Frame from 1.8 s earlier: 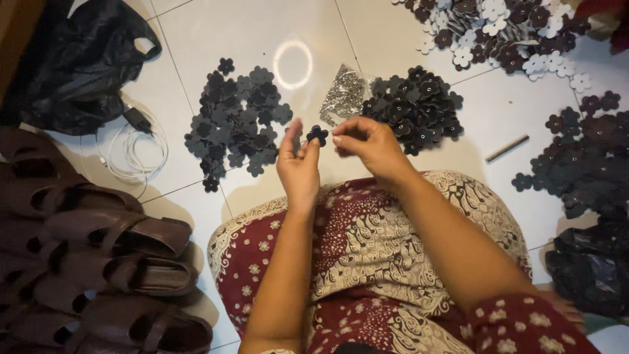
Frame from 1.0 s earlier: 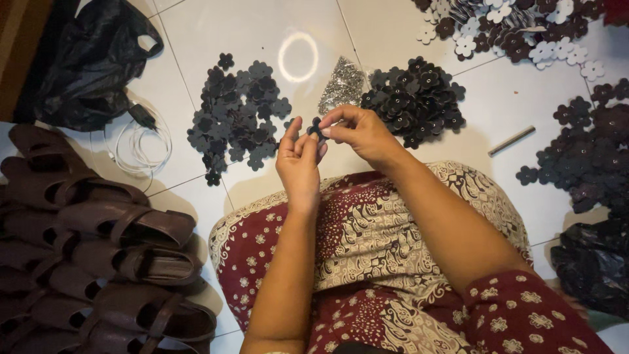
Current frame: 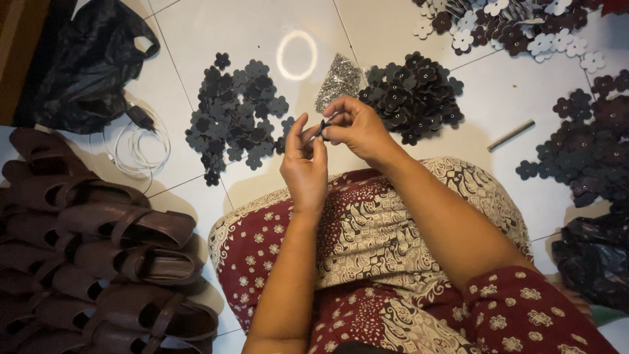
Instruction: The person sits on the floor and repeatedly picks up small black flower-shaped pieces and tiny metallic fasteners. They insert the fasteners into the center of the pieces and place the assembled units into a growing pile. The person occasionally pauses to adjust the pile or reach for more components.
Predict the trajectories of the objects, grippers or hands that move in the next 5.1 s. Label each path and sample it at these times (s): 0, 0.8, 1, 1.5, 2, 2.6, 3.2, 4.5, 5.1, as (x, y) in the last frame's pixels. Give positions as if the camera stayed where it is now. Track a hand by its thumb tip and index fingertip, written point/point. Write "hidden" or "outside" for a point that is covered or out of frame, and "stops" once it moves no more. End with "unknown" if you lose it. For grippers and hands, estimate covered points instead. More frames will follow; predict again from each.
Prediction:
black flower-shaped piece: (322, 128) (320, 141) (340, 122) (400, 84) hidden hidden hidden hidden hidden
black flower-shaped piece: hidden hidden hidden (272, 144) (283, 148) (303, 148) (299, 158) (304, 148) (307, 150)
left hand: (319, 138)/(303, 115) (322, 146)/(312, 126) (315, 140)/(306, 125) (279, 145)/(270, 133) (292, 148)/(285, 144) (300, 152)/(294, 145) (291, 153)/(294, 152) (304, 153)/(294, 138) (307, 154)/(301, 136)
right hand: (324, 131)/(325, 113) (325, 141)/(320, 126) (345, 125)/(343, 113) (396, 93)/(398, 78) (348, 121)/(346, 116) (333, 129)/(332, 128) (329, 136)/(330, 134) (310, 148)/(310, 144) (312, 150)/(311, 138)

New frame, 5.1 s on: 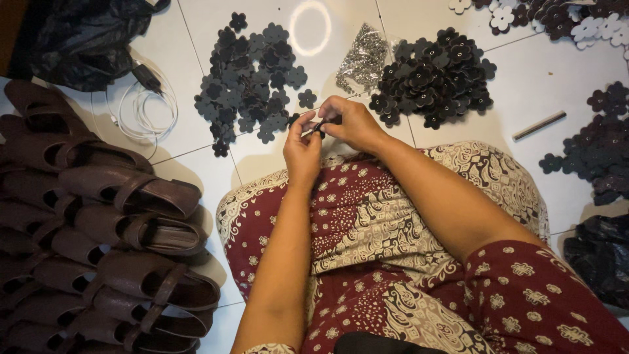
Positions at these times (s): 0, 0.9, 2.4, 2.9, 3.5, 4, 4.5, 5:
black flower-shaped piece: hidden hidden (295, 123) (298, 125) (298, 124) (289, 124) (314, 114) (321, 114)
left hand: (318, 133)/(313, 114) (317, 133)/(308, 114) (299, 127)/(292, 115) (305, 130)/(294, 118) (302, 128)/(293, 116) (300, 117)/(295, 117) (310, 119)/(302, 108) (319, 119)/(309, 104)
right hand: (324, 128)/(323, 116) (324, 128)/(317, 116) (362, 96)/(361, 92) (360, 97)/(362, 94) (355, 93)/(356, 87) (346, 101)/(342, 96) (327, 117)/(325, 114) (329, 118)/(328, 115)

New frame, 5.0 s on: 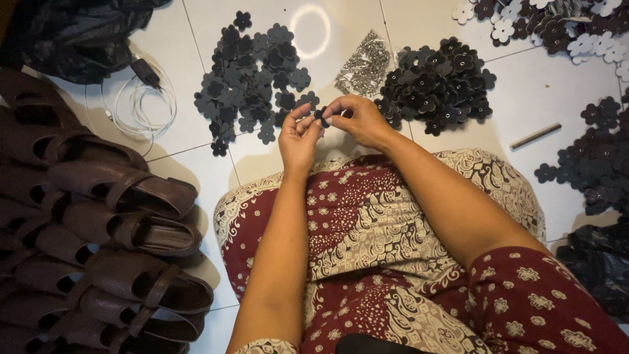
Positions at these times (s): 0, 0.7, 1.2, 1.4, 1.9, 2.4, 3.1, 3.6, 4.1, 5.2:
black flower-shaped piece: (320, 117) (327, 118) (324, 123) (323, 128) (322, 132) (388, 84) hidden hidden hidden hidden
black flower-shaped piece: hidden hidden hidden hidden hidden (285, 121) (289, 127) (300, 123) (305, 121) (321, 118)
left hand: (318, 121)/(308, 107) (323, 125)/(314, 107) (320, 128)/(309, 108) (323, 132)/(312, 110) (326, 135)/(323, 117) (292, 127)/(284, 113) (298, 131)/(286, 125) (300, 126)/(291, 120) (302, 120)/(297, 112) (318, 123)/(311, 105)
right hand: (329, 121)/(327, 118) (330, 122)/(334, 112) (328, 126)/(325, 114) (331, 130)/(327, 115) (332, 136)/(329, 119) (387, 101)/(384, 78) (352, 106)/(350, 102) (357, 104)/(358, 99) (338, 116)/(335, 112) (330, 125)/(327, 118)

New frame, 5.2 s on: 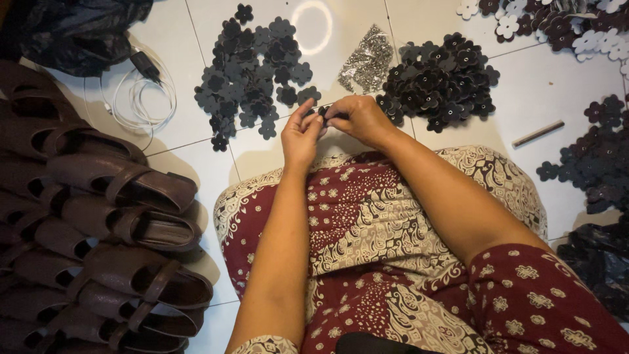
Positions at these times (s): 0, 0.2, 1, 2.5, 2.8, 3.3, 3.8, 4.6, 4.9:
black flower-shaped piece: (322, 114) (322, 114) (325, 117) (333, 132) (386, 78) hidden hidden hidden hidden
black flower-shaped piece: hidden hidden hidden (305, 117) (306, 115) (307, 125) (310, 125) (328, 123) (328, 123)
left hand: (319, 119)/(312, 101) (318, 118)/(310, 101) (320, 118)/(313, 101) (335, 137)/(330, 111) (309, 121)/(307, 106) (309, 126)/(303, 115) (309, 123)/(305, 115) (323, 122)/(317, 106) (322, 121)/(315, 104)
right hand: (331, 121)/(329, 115) (334, 118)/(330, 114) (331, 121)/(331, 116) (339, 137)/(336, 121) (393, 90)/(391, 71) (358, 100)/(358, 96) (359, 99)/(361, 98) (332, 121)/(329, 115) (336, 122)/(329, 115)

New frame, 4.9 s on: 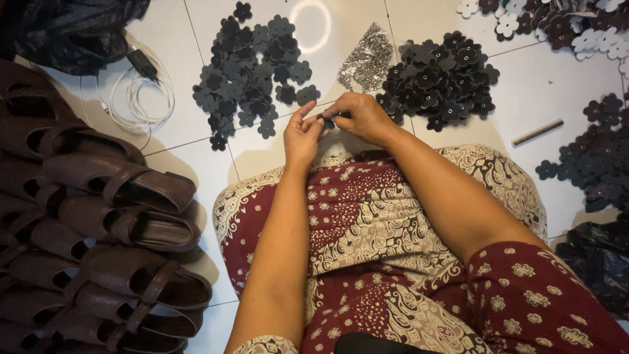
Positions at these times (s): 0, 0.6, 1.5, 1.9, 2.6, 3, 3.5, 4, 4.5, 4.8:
black flower-shaped piece: (326, 122) (326, 119) (328, 120) (331, 124) (336, 125) (378, 83) hidden hidden hidden hidden
pile of plain dark flower cutouts: (248, 74) (248, 74) (248, 74) (248, 74) (248, 74) (248, 74) (259, 70) (259, 75) (262, 81) (282, 100)
left hand: (321, 120)/(314, 103) (321, 120)/(313, 102) (322, 123)/(314, 99) (327, 125)/(316, 100) (336, 127)/(334, 103) (315, 114)/(305, 94) (238, 92)/(208, 82) (236, 101)/(205, 97) (254, 101)/(216, 94) (276, 104)/(247, 84)
right hand: (335, 121)/(327, 114) (332, 123)/(330, 116) (335, 120)/(335, 111) (335, 124)/(332, 116) (338, 124)/(340, 110) (382, 96)/(378, 81) (393, 67)/(404, 41) (313, 104)/(314, 61) (247, 79)/(246, 36) (278, 97)/(276, 66)

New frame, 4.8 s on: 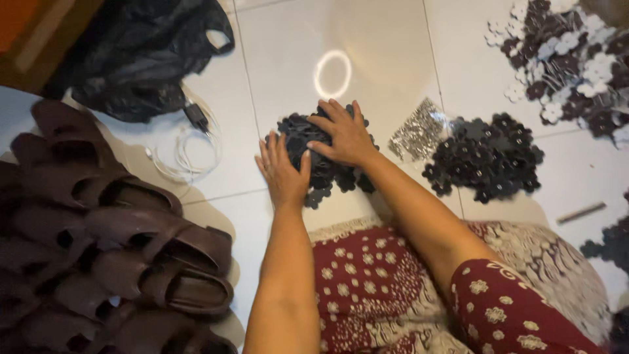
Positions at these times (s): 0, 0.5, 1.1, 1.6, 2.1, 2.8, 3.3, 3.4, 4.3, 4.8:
pile of plain dark flower cutouts: (320, 153) (336, 161) stops
left hand: (308, 153)/(281, 132) (281, 160)/(262, 144) (279, 247)/(268, 227) (283, 250)/(270, 228) (261, 257)/(269, 235) (252, 260)/(268, 235) (270, 259)/(265, 234) (275, 257)/(266, 233) (313, 186)/(313, 178) (360, 190)/(351, 171)
right hand: (310, 147)/(311, 117) (376, 201)/(374, 197) (341, 213)/(334, 205) (344, 222)/(334, 204) (363, 211)/(368, 199) (371, 232)/(380, 227) (393, 235)/(395, 230) (420, 229)/(418, 227) (436, 177)/(439, 175) (389, 248)/(393, 248)

